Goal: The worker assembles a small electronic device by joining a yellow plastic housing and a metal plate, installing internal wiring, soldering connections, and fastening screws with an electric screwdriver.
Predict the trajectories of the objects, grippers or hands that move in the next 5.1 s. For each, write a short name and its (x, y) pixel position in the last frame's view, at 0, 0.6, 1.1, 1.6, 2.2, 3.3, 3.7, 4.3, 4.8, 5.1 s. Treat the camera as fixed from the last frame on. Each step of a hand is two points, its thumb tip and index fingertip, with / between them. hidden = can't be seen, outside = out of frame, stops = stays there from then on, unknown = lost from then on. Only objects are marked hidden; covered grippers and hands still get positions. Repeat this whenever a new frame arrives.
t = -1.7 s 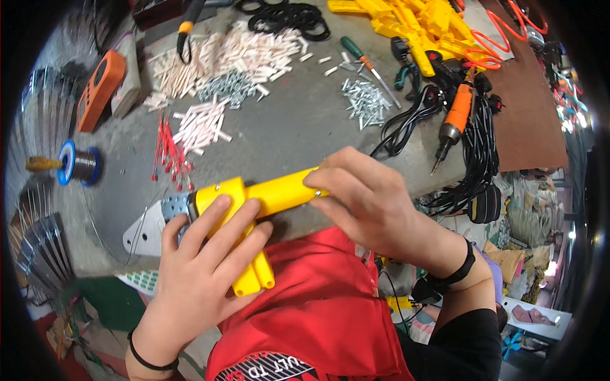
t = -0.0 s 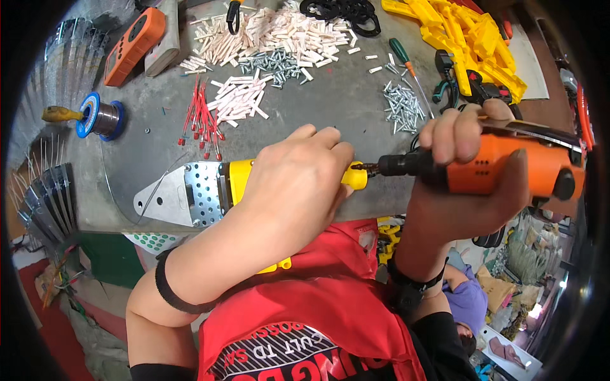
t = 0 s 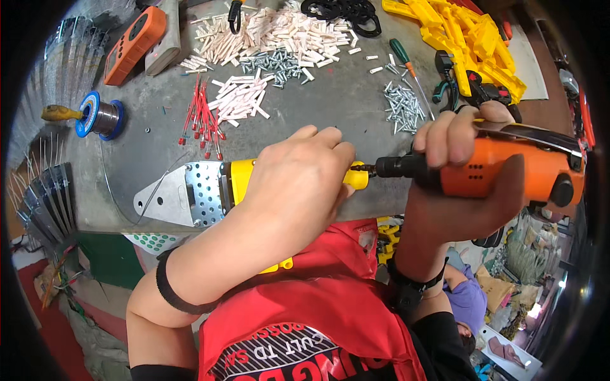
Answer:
yellow pipe welder with metal plate: (244, 181) (259, 178) (262, 171) (300, 173) (296, 130) (300, 129) (242, 155) (463, 330) (269, 199) (260, 212)
orange power screwdriver: (481, 168) (468, 205) (441, 213) (192, 169) (234, 354) (477, 329) (495, 163) (491, 158) stops
left hand: (343, 189)/(339, 168) (341, 187)/(340, 165) (317, 228)/(336, 191) (285, 253)/(302, 232) (271, 222)/(296, 187) (299, 231)/(308, 198) (310, 184)/(325, 146) outside (178, 280)/(140, 255) (172, 234)/(188, 220)
right hand: (525, 166)/(485, 94) (515, 219)/(461, 110) (460, 244)/(432, 138) (146, 189)/(194, 87) outside/(191, 326) unknown

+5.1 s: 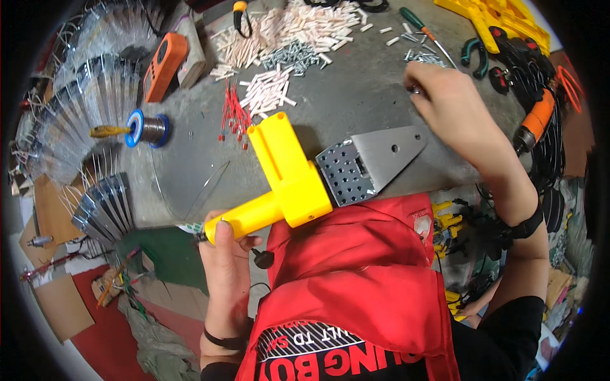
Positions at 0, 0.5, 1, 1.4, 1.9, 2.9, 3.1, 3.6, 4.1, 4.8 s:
yellow pipe welder with metal plate: (300, 195) (312, 191) (310, 195) (315, 197) (319, 197) (322, 194) (308, 179) (291, 190) (316, 194) (319, 198)
orange power screwdriver: (536, 119) (536, 119) (536, 119) (536, 119) (536, 119) (536, 119) (536, 119) (532, 117) (486, 121) (461, 141)
left hand: (216, 220)/(234, 209) (263, 253)/(280, 264) (345, 209)/(327, 132) (345, 213)/(332, 123) (352, 214)/(330, 112) (354, 204)/(349, 110) (348, 196)/(341, 127) (322, 198)/(318, 154) (345, 190)/(337, 143) (345, 195)/(333, 140)
right hand: (421, 91)/(416, 82) (430, 100)/(426, 87) (390, 165)/(387, 155) (350, 176)/(341, 161) (397, 169)/(397, 154) (368, 204)/(358, 188) (366, 209)/(351, 182) (515, 121)/(545, 119) (518, 94)/(482, 70) (478, 114)/(458, 106)

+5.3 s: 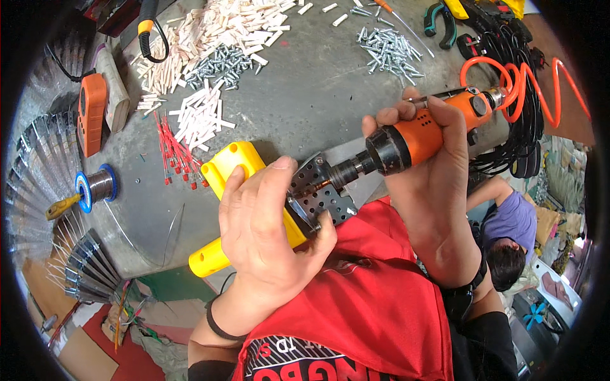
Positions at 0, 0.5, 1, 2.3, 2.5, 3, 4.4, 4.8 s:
yellow pipe welder with metal plate: (284, 219) (271, 211) (271, 210) (290, 196) (297, 190) stops
orange power screwdriver: (419, 136) (444, 159) (435, 153) (345, 375) (303, 341) (325, 365) (338, 318) (301, 350)
left hand: (313, 211)/(282, 157) (324, 218)/(319, 195) (334, 220)/(322, 176) (304, 216)/(279, 180) (303, 206)/(287, 172) (303, 206)/(289, 170) (316, 208)/(291, 178) (315, 211)/(292, 179)
right hand: (437, 100)/(411, 93) (471, 123)/(436, 107) (457, 118)/(429, 111) outside/(254, 350) outside/(233, 269) outside/(195, 312) (271, 370)/(225, 219) outside/(208, 288)

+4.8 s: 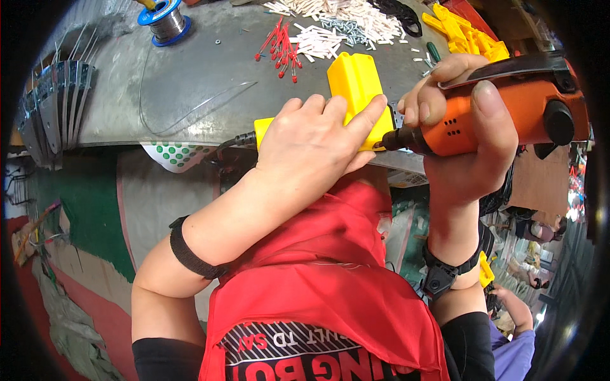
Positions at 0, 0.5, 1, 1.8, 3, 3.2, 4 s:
yellow pipe welder with metal plate: (367, 122) (365, 119) (369, 125) (441, 131) (380, 129) (342, 125) (321, 139)
orange power screwdriver: (475, 116) (483, 108) (551, 166) (490, 157) (476, 155) (475, 151) (453, 138)
left hand: (363, 155)/(372, 112) (363, 151)/(371, 108) (359, 159)/(382, 102) (439, 145)/(455, 136) (338, 147)/(368, 107) (296, 158)/(318, 117) (281, 163)/(284, 126)
right hand: (505, 91)/(434, 59) (470, 87)/(424, 67) (583, 171)/(534, 78) (494, 142)/(473, 130) (480, 139)/(459, 128) (484, 136)/(461, 124) (472, 121)/(457, 117)

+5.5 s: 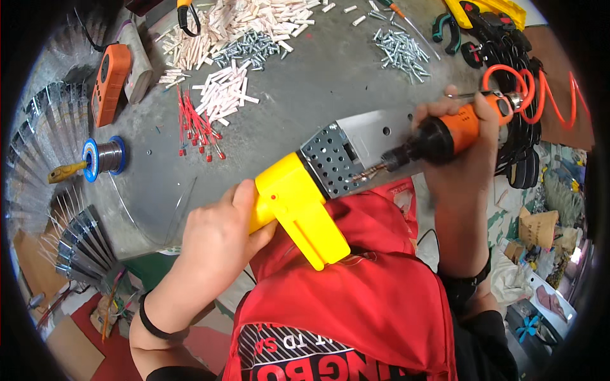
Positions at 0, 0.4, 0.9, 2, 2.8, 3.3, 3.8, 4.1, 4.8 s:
yellow pipe welder with metal plate: (290, 187) (287, 192) (289, 199) (322, 182) hidden (134, 241) (138, 233) stops
orange power screwdriver: (452, 131) (437, 128) (439, 127) (476, 112) (495, 86) stops
sheet of green round stickers: (184, 251) (184, 251) (184, 251) (184, 251) (184, 251) (189, 245) (193, 238) (188, 248) (185, 252)
left hand: (270, 225)/(249, 198) (267, 228)/(245, 195) (268, 236)/(249, 201) (311, 229)/(284, 201) unknown
right hand: (483, 94)/(459, 92) (461, 91)/(435, 91) (461, 90)/(435, 93) (506, 80)/(477, 69) (251, 271)/(233, 254) (386, 156)/(400, 155) (311, 214)/(294, 204) (218, 247)/(216, 240) (139, 192)/(141, 177)

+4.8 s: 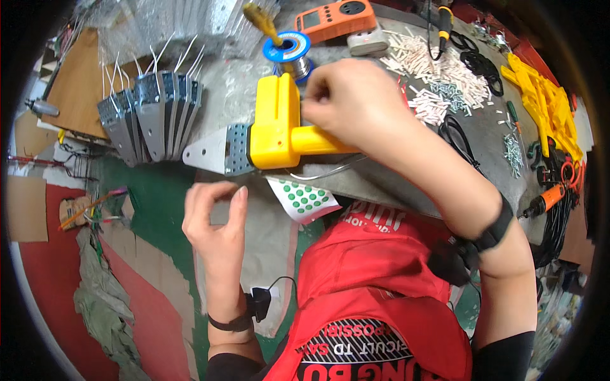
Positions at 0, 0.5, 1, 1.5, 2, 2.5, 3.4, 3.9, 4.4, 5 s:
yellow pipe welder with metal plate: (274, 145) (274, 142) (164, 282) (200, 223) (249, 222) (249, 222) hidden hidden hidden hidden
metal heating plate with white wires: hidden hidden hidden hidden (140, 121) (310, 92) (443, 179) (457, 177) (469, 179) (453, 184)
black ring gasket: hidden hidden hidden hidden hidden hidden (501, 88) (484, 171) hidden hidden
left hand: (244, 192)/(236, 187) (353, 151)/(361, 115) (167, 228)/(147, 194) (194, 216)/(195, 209) (154, 132)/(135, 137) (284, 153)/(269, 118) (455, 200)/(468, 152) (465, 193)/(466, 166) (460, 198)/(480, 159) (437, 168)/(444, 139)
right hand: (313, 111)/(319, 103) (464, 166)/(460, 106) (429, 265)/(408, 153) unknown

